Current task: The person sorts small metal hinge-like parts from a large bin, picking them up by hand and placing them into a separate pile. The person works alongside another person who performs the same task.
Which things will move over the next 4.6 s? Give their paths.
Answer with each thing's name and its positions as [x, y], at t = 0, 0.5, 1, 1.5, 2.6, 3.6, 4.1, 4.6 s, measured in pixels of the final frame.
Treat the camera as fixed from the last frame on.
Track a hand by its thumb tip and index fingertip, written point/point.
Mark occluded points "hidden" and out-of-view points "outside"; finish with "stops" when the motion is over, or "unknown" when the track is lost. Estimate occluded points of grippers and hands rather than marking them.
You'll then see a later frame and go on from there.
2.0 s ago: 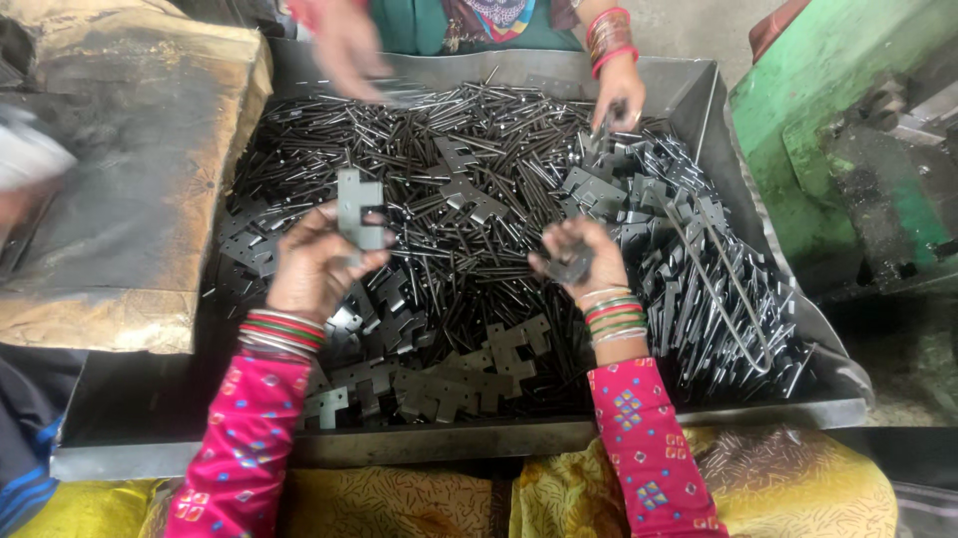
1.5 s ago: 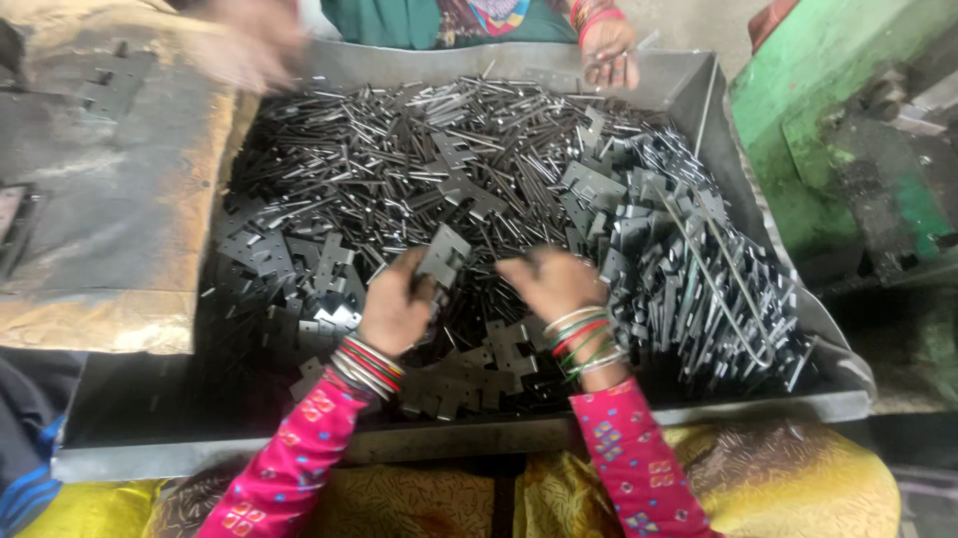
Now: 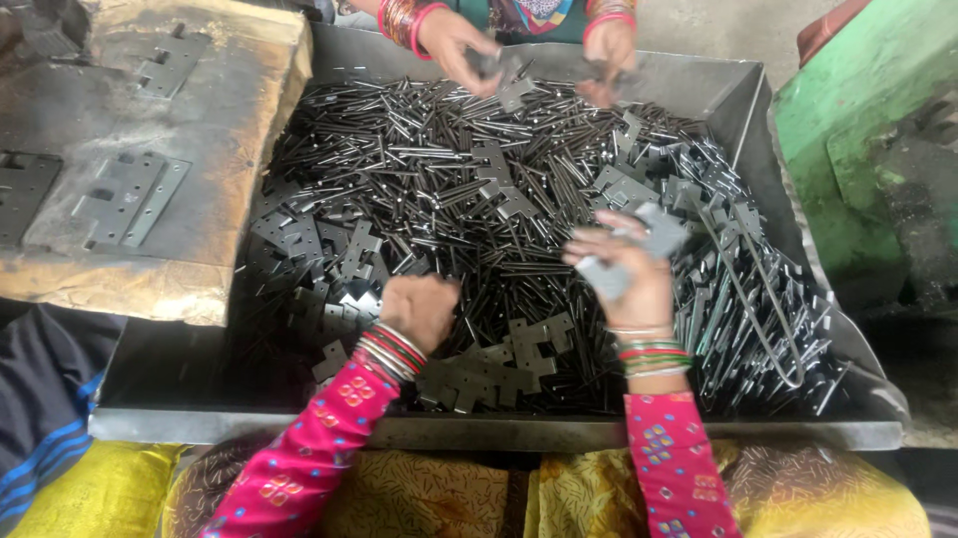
notched steel hinge leaf: hidden [434, 275] [453, 250] [458, 230] [93, 198] stops
notched steel hinge leaf: [632, 251] [458, 256] [545, 271] [464, 231] [130, 189] stops
notched steel hinge leaf: hidden hidden hidden hidden hidden [447, 266] [395, 230] [483, 281]
notched steel hinge leaf: hidden hidden hidden hidden [675, 294] [541, 255] [613, 258] [486, 286]
left hand: [444, 308]/[441, 306] [404, 251]/[410, 255] [447, 251]/[454, 235] [434, 257]/[434, 228] [405, 298]/[373, 293] [429, 273]/[430, 253] [376, 217]/[388, 216] [474, 305]/[470, 266]
right hand: [611, 246]/[602, 224] [451, 269]/[456, 253] [535, 252]/[516, 248] [631, 270]/[673, 272] [666, 289]/[677, 290] [543, 263]/[535, 256] [589, 246]/[590, 239] [497, 310]/[492, 291]

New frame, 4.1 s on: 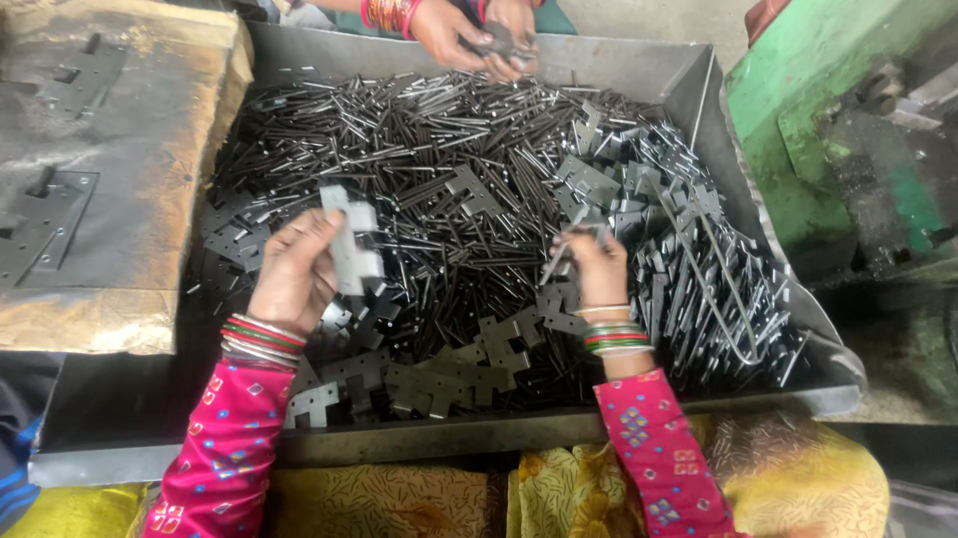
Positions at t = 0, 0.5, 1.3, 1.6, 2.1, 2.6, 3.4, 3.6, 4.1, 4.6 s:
notched steel hinge leaf: [350, 239] [449, 283] [101, 201] [44, 214] outside outside outside outside hidden hidden
notched steel hinge leaf: [584, 247] [460, 285] [141, 193] [95, 203] [4, 222] [4, 222] [4, 222] [4, 222] hidden hidden
notched steel hinge leaf: hidden hidden [555, 301] [650, 263] [488, 318] [548, 309] [148, 183] [104, 188] [85, 219] [85, 219]
notched steel hinge leaf: hidden hidden hidden hidden [445, 299] [442, 311] [132, 185] [83, 191] [47, 227] [47, 227]
notched steel hinge leaf: hidden hidden hidden hidden hidden hidden hidden hidden [653, 251] [537, 264]
left hand: [336, 226]/[349, 224] [447, 306]/[439, 267] [144, 208]/[128, 187] [414, 327]/[388, 315] [451, 312]/[443, 298] [434, 321]/[433, 311] [111, 211]/[104, 209] [117, 216]/[69, 174] [499, 330]/[488, 321] [503, 355]/[492, 327]
right hand: [559, 237]/[559, 229] [470, 309]/[464, 291] [552, 324]/[564, 282] [648, 253]/[625, 236] [477, 320]/[467, 310] [537, 294]/[521, 280] [554, 316]/[543, 294] [565, 311]/[552, 298] [686, 238]/[655, 228] [552, 278]/[541, 260]

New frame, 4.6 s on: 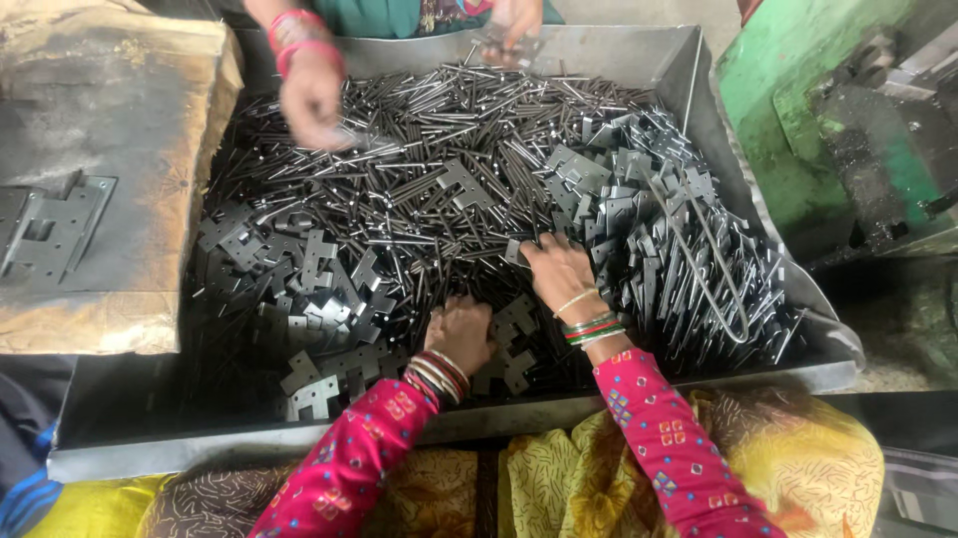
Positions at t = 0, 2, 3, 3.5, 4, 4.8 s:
notched steel hinge leaf: [521, 253] hidden [113, 120] [113, 120] hidden hidden
notched steel hinge leaf: hidden hidden [484, 273] [471, 263] [272, 173] [35, 232]
notched steel hinge leaf: hidden [641, 246] [541, 224] [530, 277] [279, 166] [71, 219]
right hand: [539, 266]/[528, 249] [622, 246]/[636, 240] [538, 235]/[550, 228] [527, 261]/[521, 260] [591, 273]/[618, 265] [673, 234]/[659, 227]

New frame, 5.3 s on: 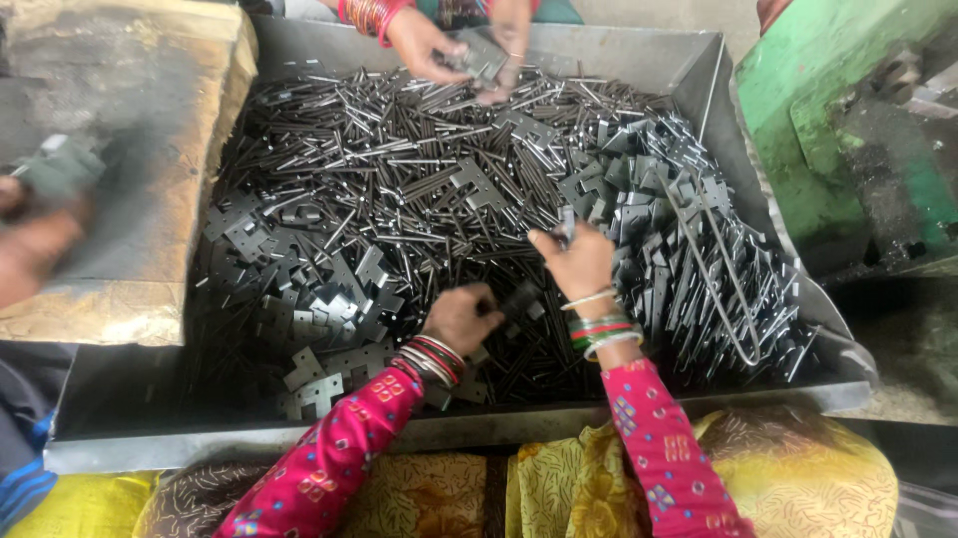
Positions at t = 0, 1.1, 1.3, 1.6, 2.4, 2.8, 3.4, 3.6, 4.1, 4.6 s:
notched steel hinge leaf: [566, 227] [466, 237] [359, 154] [68, 146] [72, 205] [72, 205] [72, 205] [72, 205] hidden hidden
notched steel hinge leaf: [516, 306] [457, 244] [351, 158] [63, 151] [31, 229] [31, 229] [31, 229] [31, 229] hidden hidden
notched steel hinge leaf: hidden hidden hidden hidden [467, 323] [418, 250] [432, 256] [509, 313] [319, 157] hidden
notched steel hinge leaf: hidden hidden hidden hidden [605, 254] [483, 297] [542, 309] [517, 310] [328, 152] hidden
notched steel hinge leaf: hidden hidden hidden hidden hidden [544, 266] [544, 266] [544, 266] [540, 258] [590, 234]
left hand: [495, 316]/[486, 307] [433, 258]/[444, 228] [331, 208]/[332, 176] [75, 213]/[58, 173] [458, 336]/[440, 323] [418, 240]/[411, 240] [432, 248]/[434, 236] [516, 335]/[495, 289] [296, 216]/[299, 186] [182, 203]/[162, 190]
right hand: [535, 233]/[550, 233] [594, 257]/[626, 250] [637, 260]/[674, 259] [638, 253]/[666, 250] [639, 232]/[642, 229] [480, 319]/[485, 306] [546, 267]/[533, 269] [531, 254]/[514, 270] [549, 249]/[557, 246] [614, 234]/[613, 220]

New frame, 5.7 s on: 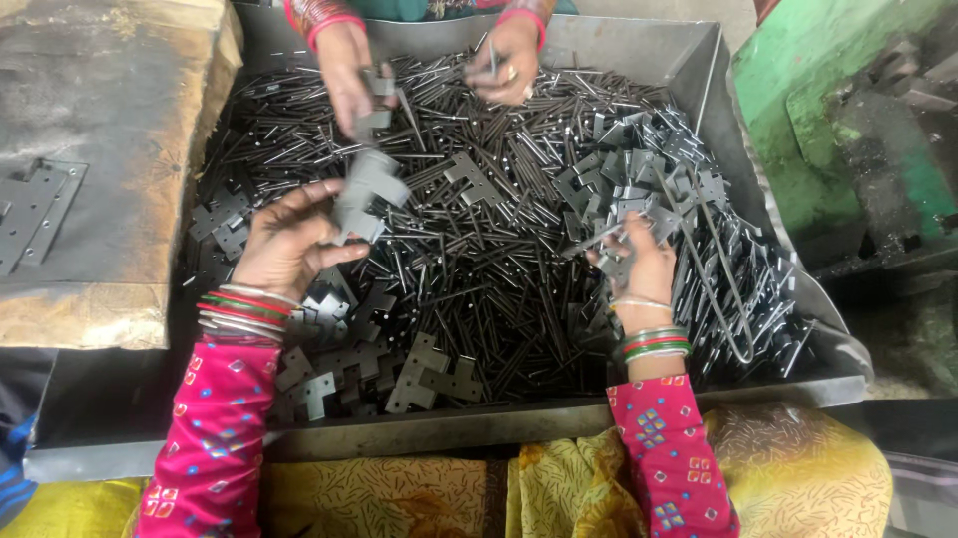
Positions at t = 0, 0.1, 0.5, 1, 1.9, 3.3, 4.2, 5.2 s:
notched steel hinge leaf: [629, 247] [609, 263] [501, 268] [307, 163] [65, 223] hidden hidden hidden
notched steel hinge leaf: [368, 196] [357, 192] [487, 264] [303, 168] [23, 233] hidden hidden hidden
notched steel hinge leaf: hidden hidden hidden hidden [649, 271] [530, 297] hidden hidden
notched steel hinge leaf: hidden hidden hidden hidden hidden hidden [461, 372] [469, 291]
notched steel hinge leaf: hidden hidden hidden hidden hidden hidden [626, 332] [577, 269]
left hand: [335, 226]/[340, 186] [352, 229]/[359, 186] [475, 297]/[471, 267] [281, 221]/[283, 192] [444, 347]/[441, 336] [488, 298]/[462, 274] unknown
right hand: [622, 221]/[615, 223] [620, 225]/[608, 232] [507, 280]/[510, 273] [640, 276]/[676, 287] [665, 239]/[638, 242] [527, 276]/[515, 278] [607, 343]/[618, 334] [561, 285]/[566, 276]

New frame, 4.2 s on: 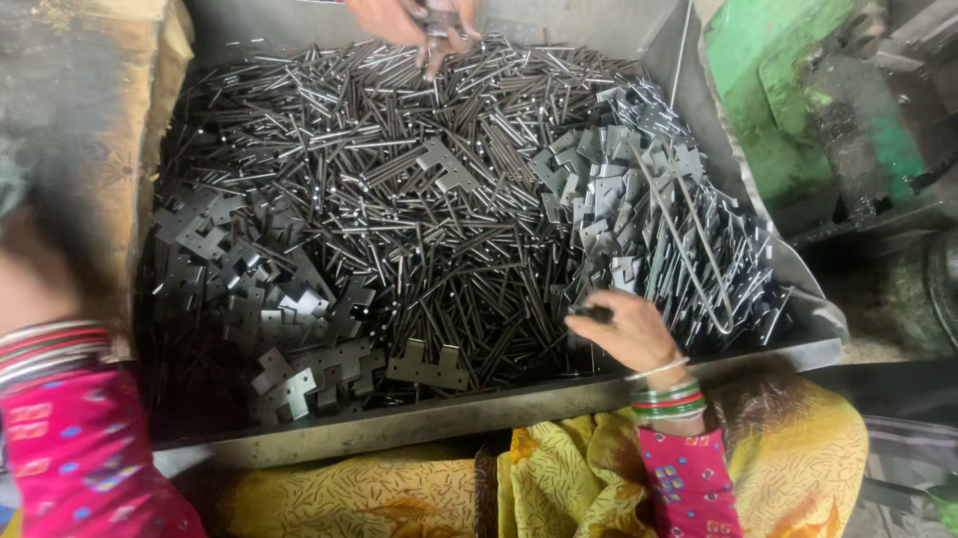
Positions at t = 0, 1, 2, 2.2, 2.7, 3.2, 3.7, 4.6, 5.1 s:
notched steel hinge leaf: [428, 365] [426, 283] [219, 149] outside outside outside hidden hidden hidden
notched steel hinge leaf: [591, 312] [539, 252] [229, 142] outside outside outside hidden hidden hidden
notched steel hinge leaf: hidden hidden [577, 321] [572, 308] [535, 271] [530, 292] [413, 279] [62, 137] outside
notched steel hinge leaf: hidden hidden hidden hidden hidden [328, 211] [312, 237] [51, 142] outside
notched steel hinge leaf: hidden hidden hidden hidden [478, 300] [478, 300] [478, 298] [479, 297] [511, 266]
right hand: [574, 325]/[585, 315] [524, 269]/[529, 259] [580, 324]/[580, 304] [577, 306]/[582, 293] [571, 260]/[571, 252] [547, 236]/[527, 254] [427, 282]/[424, 265] [488, 334]/[500, 302] [552, 241]/[549, 239]

